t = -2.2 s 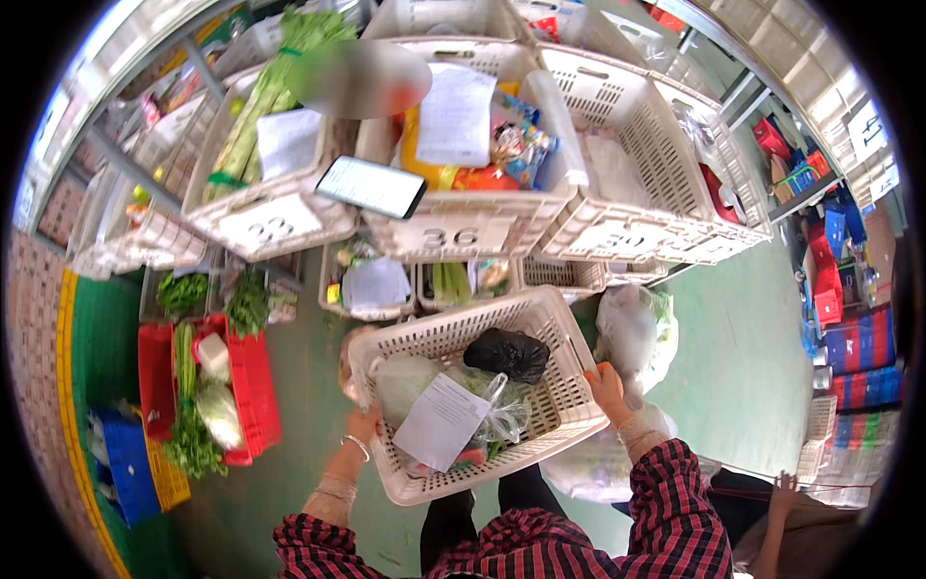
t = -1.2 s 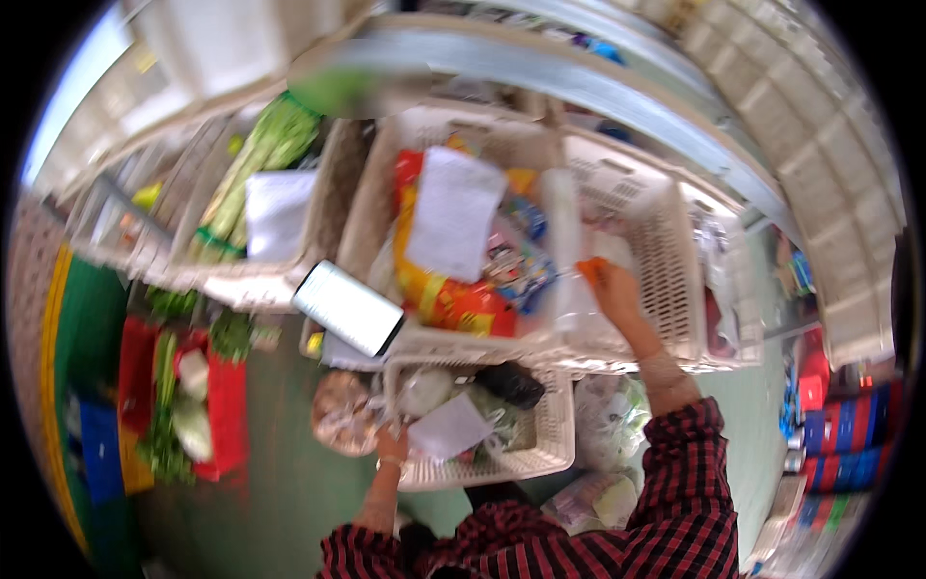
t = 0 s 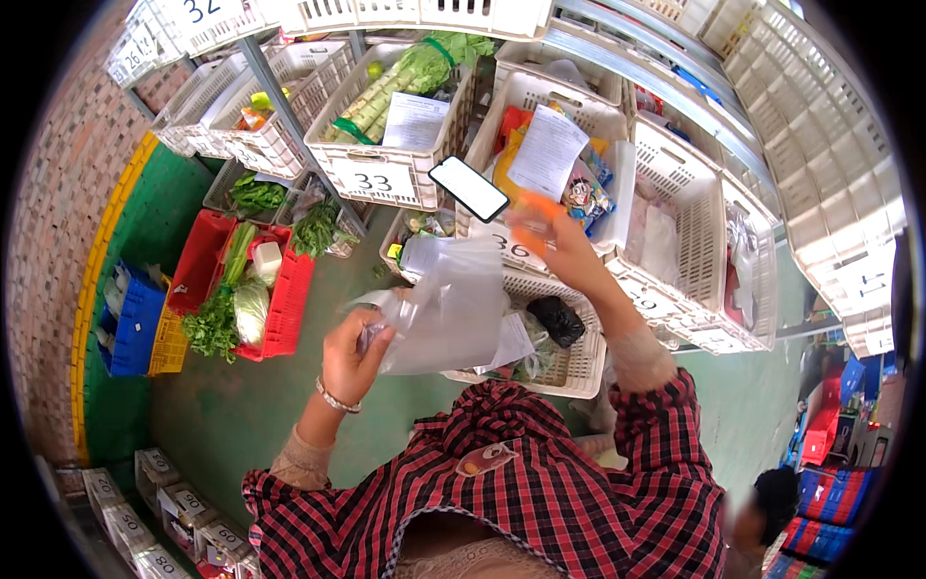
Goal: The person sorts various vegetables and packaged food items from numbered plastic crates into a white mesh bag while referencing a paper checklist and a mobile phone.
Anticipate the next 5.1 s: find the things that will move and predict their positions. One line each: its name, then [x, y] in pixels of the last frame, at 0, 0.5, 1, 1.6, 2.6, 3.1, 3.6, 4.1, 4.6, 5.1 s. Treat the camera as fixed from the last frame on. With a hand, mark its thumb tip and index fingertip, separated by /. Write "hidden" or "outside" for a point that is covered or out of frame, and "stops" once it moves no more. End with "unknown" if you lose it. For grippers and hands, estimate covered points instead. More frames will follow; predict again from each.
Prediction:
small printed order slip: [509, 342] [509, 342] [509, 342] [509, 342] hidden hidden [506, 336] [489, 353] [399, 364] [390, 374]
clear plastic carrier bag: [441, 307] [400, 353] [429, 352] [433, 354] [466, 321] [463, 324] [409, 359] [418, 342] [414, 334] [410, 330]
left hand: [388, 330]/[380, 326] [405, 373]/[396, 372] [421, 370]/[414, 368] [432, 373]/[426, 371] [463, 375]/[454, 369] [435, 338]/[411, 291] [373, 392]/[390, 396] [437, 391]/[448, 378] [376, 361]/[379, 355] [350, 344]/[379, 346]
right hand: [519, 238]/[518, 200] [490, 209]/[476, 192] [490, 185]/[474, 170] [458, 184]/[439, 170] [453, 347]/[452, 358] [523, 299]/[520, 319] [511, 359]/[517, 352] [497, 378]/[495, 368] [550, 350]/[562, 330] [485, 372]/[491, 352]

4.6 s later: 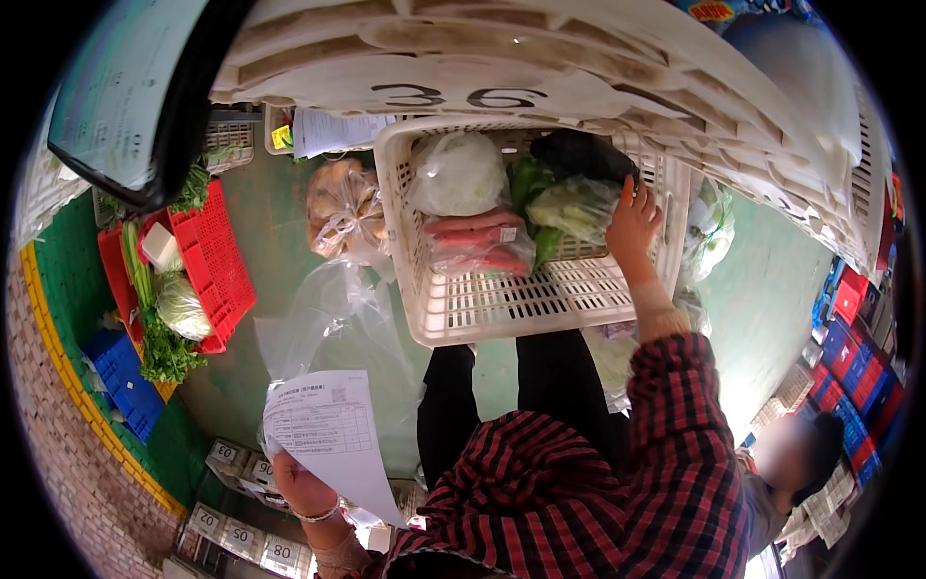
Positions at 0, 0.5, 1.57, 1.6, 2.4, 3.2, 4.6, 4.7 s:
small printed order slip: [333, 439] [331, 485] [295, 566] [304, 575] [295, 573] outside outside outside
clear plastic carrier bag: [340, 330] [328, 336] [314, 421] [308, 434] [338, 450] outside [473, 451] [495, 468]
pack of pink sausages: [480, 243] [459, 246] [313, 383] [307, 398] [365, 358] outside [451, 491] [482, 500]
bagged pale cabbage: [459, 174] [459, 174] [459, 168] [443, 179] [343, 444] outside [534, 427] [555, 453]
small black plastic bag: [582, 156] [582, 156] [582, 156] [582, 156] [582, 156] [606, 457] [395, 477] hidden
clear bag of green vegetables: [576, 208] [586, 222] [586, 222] [586, 222] [586, 222] [586, 222] [443, 546] [384, 475]
left hand: [301, 440]/[302, 420] [254, 441]/[292, 417] [252, 514]/[267, 482] [255, 517]/[268, 484] [243, 539]/[229, 494] outside outside/[312, 513] outside/[314, 533]
right hand: [592, 223]/[609, 186] [494, 275]/[495, 235] [443, 179]/[462, 174] [450, 187]/[467, 182] [425, 332]/[419, 301] [626, 496]/[639, 445] [502, 519]/[468, 476] [423, 478]/[394, 442]

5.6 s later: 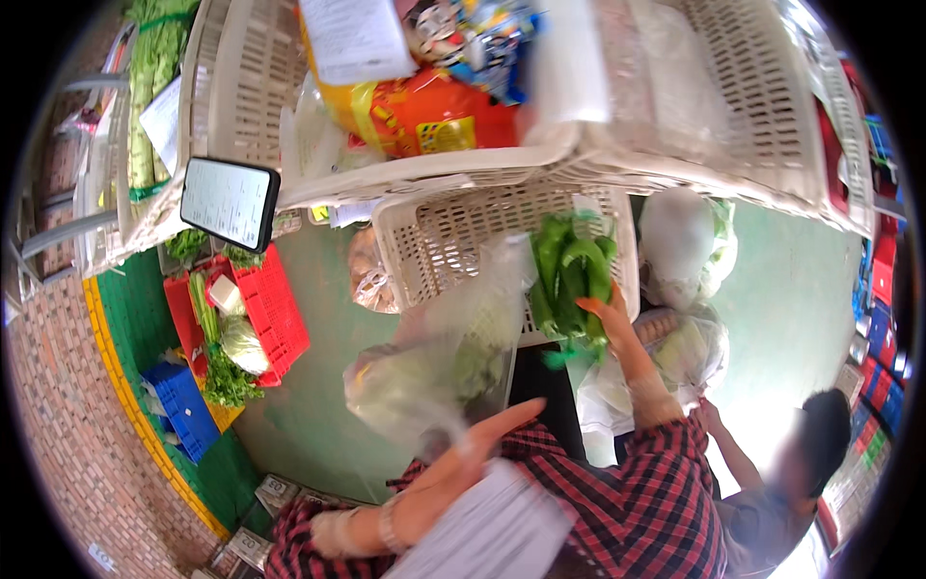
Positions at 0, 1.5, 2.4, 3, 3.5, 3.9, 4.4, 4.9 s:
small printed order slip: [485, 528] [495, 273] [513, 294] [522, 288] [529, 284] [519, 289] [505, 295] [532, 279]
clear plastic carrier bag: [441, 355] hidden [492, 279] [505, 251] [509, 258] [523, 247] stops
bagged pale cabbage: [485, 307] hidden hidden hidden hidden hidden [550, 243] [545, 236]
net bag of green peppers: [570, 278] hidden [496, 244] [496, 244] [496, 244] [496, 232] [518, 237] [510, 231]
left hand: [467, 449]/[482, 396] [434, 262]/[441, 260] [441, 312]/[449, 329] [493, 318]/[505, 313] [476, 274]/[475, 269] [487, 258]/[502, 258] [486, 259]/[476, 255] [472, 242]/[469, 229]
right hand: [576, 301]/[586, 275] [525, 291]/[512, 272] [544, 285]/[534, 258] [538, 299]/[524, 278] [545, 280]/[551, 278] [527, 265]/[516, 244] [520, 292]/[522, 288] [497, 299]/[513, 308]

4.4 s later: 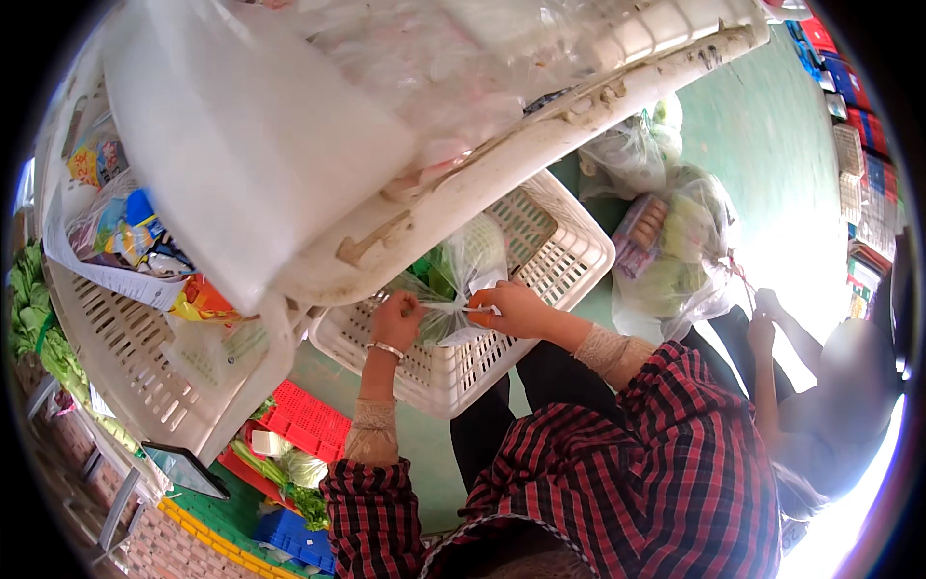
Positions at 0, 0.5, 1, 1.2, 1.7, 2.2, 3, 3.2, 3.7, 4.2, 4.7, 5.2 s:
white plastic crate numbered 38: [463, 289] [463, 289] [404, 241] [453, 261] [452, 320] [513, 418] hidden hidden hidden hidden hidden hidden
small printed order slip: [466, 330] [480, 298] [595, 405] [653, 462] [600, 333] [582, 335] [524, 341] stops
clear plastic carrier bag: [460, 275] [447, 274] [574, 394] [622, 365] [608, 314] [537, 174] stops
bagged pale cabbage: [475, 246] [464, 245] [664, 342] hidden hidden hidden hidden hidden hidden hidden hidden hidden
net bag of green peppers: [434, 275] [420, 278] [641, 485] [665, 407] [621, 308] hidden hidden hidden hidden hidden hidden hidden
left hand: [427, 305]/[417, 308] [406, 295]/[396, 284] [349, 350]/[348, 347] [373, 350]/[375, 346] [358, 419]/[355, 416] [440, 521]/[429, 506] outside unknown
right hand: [475, 322]/[477, 311] [451, 357]/[474, 352] outside/[663, 559] [694, 465]/[675, 469] [631, 338]/[631, 350] [611, 455]/[590, 420] unknown

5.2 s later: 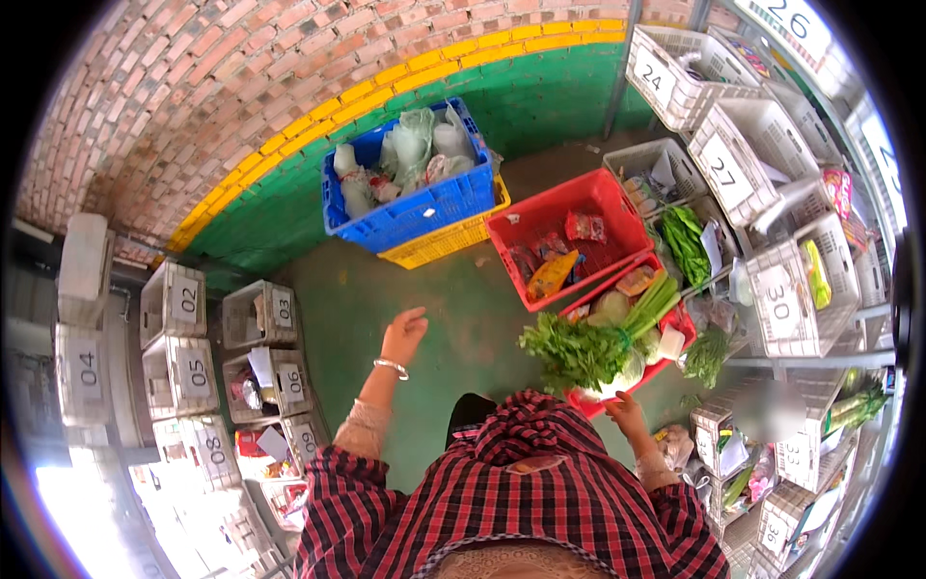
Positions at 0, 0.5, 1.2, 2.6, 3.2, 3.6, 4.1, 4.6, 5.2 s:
black smartphone: [803, 528] [803, 528] [803, 528] [803, 528] [803, 528] [803, 528] [803, 528] [804, 526] [834, 416]
white mesh bag with red drawstring: [412, 174] [437, 168] [640, 428] [746, 564] [733, 566] [721, 576] outside outside [691, 571]
left hand: [429, 323]/[427, 313] [438, 186]/[432, 182] [605, 332]/[621, 346] [712, 531]/[723, 522] [717, 537]/[716, 530] [727, 542]/[729, 536] [762, 510]/[756, 509] [809, 501]/[806, 498] [832, 367]/[826, 368]
right hand: [609, 410]/[619, 397] [546, 445]/[561, 455] [585, 451]/[608, 450] outside outside [694, 573]/[692, 572] outside outside outside

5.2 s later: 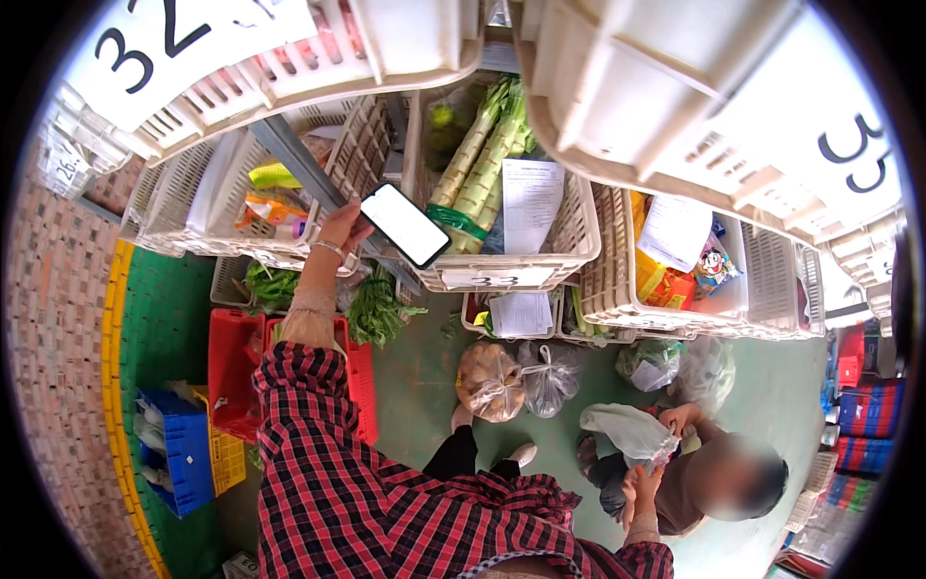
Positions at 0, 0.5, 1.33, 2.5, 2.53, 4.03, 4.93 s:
black smartphone: [405, 224] [428, 211] [421, 214] [449, 224] [449, 224] hidden hidden
printed checklist sheet: [521, 313] [521, 313] [521, 313] [521, 313] [521, 313] [540, 380] [598, 428]
printed checklist second page: hidden hidden hidden hidden hidden [593, 335] [580, 363]
left hand: [354, 201]/[361, 206] [410, 192]/[390, 186] [381, 199]/[388, 190] [367, 272]/[372, 281] [389, 294]/[389, 304] [584, 351]/[580, 357] [572, 349]/[567, 356]
right hand: [635, 466]/[653, 461] [624, 471]/[641, 462] [617, 474]/[633, 469] [566, 474]/[572, 474] [561, 467]/[567, 466] [608, 396]/[604, 394] [617, 427]/[611, 425]

